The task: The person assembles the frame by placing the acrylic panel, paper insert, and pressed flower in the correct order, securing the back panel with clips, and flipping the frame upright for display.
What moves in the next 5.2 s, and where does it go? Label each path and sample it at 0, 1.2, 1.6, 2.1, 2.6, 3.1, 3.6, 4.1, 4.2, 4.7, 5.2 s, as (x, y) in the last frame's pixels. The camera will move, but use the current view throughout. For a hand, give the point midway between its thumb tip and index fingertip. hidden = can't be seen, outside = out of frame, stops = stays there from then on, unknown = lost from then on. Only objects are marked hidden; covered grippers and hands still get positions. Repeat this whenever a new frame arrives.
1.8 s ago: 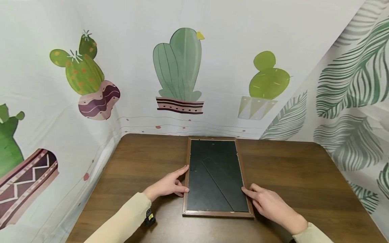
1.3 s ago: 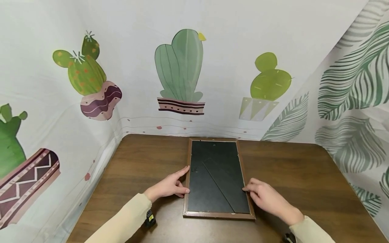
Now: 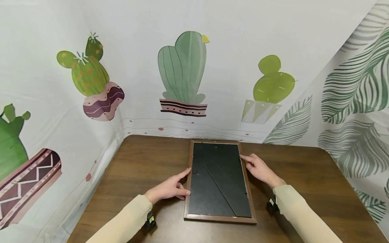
left hand: (191, 182) (191, 182) (190, 171) (191, 165) (193, 164) (191, 164) (197, 149) (202, 149) stops
right hand: (245, 159) (245, 166) stops

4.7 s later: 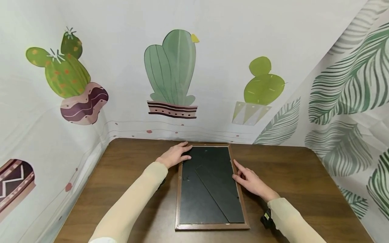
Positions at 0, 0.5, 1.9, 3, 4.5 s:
left hand: (192, 153) (191, 151) (192, 201) (192, 200) (184, 179)
right hand: (235, 169) (235, 168) (235, 168) (236, 171) (240, 176)

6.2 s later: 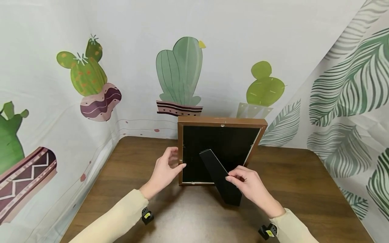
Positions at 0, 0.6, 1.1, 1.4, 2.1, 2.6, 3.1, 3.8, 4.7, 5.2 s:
brown wooden picture frame: (218, 154) (220, 150) (222, 154) (222, 154) (222, 154) (227, 158) (228, 161) (228, 160) (231, 163) (233, 164)
left hand: (183, 158) (184, 158) (185, 160) (185, 161) (183, 164) (184, 172) (186, 188) (185, 188) (195, 211) (197, 208)
right hand: (228, 180) (227, 187) (225, 193) (235, 185) (274, 156) (280, 145) (278, 135) (274, 138) (265, 126) (264, 124)

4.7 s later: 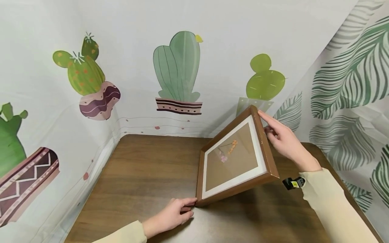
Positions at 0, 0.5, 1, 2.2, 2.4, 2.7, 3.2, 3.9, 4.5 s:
left hand: (197, 207) (198, 203) (192, 170) (196, 157) (193, 163) (190, 170) (195, 162) (185, 181) unknown
right hand: (265, 121) (264, 119) (276, 144) (286, 159) (291, 155) (293, 151) (293, 150) (279, 135) unknown

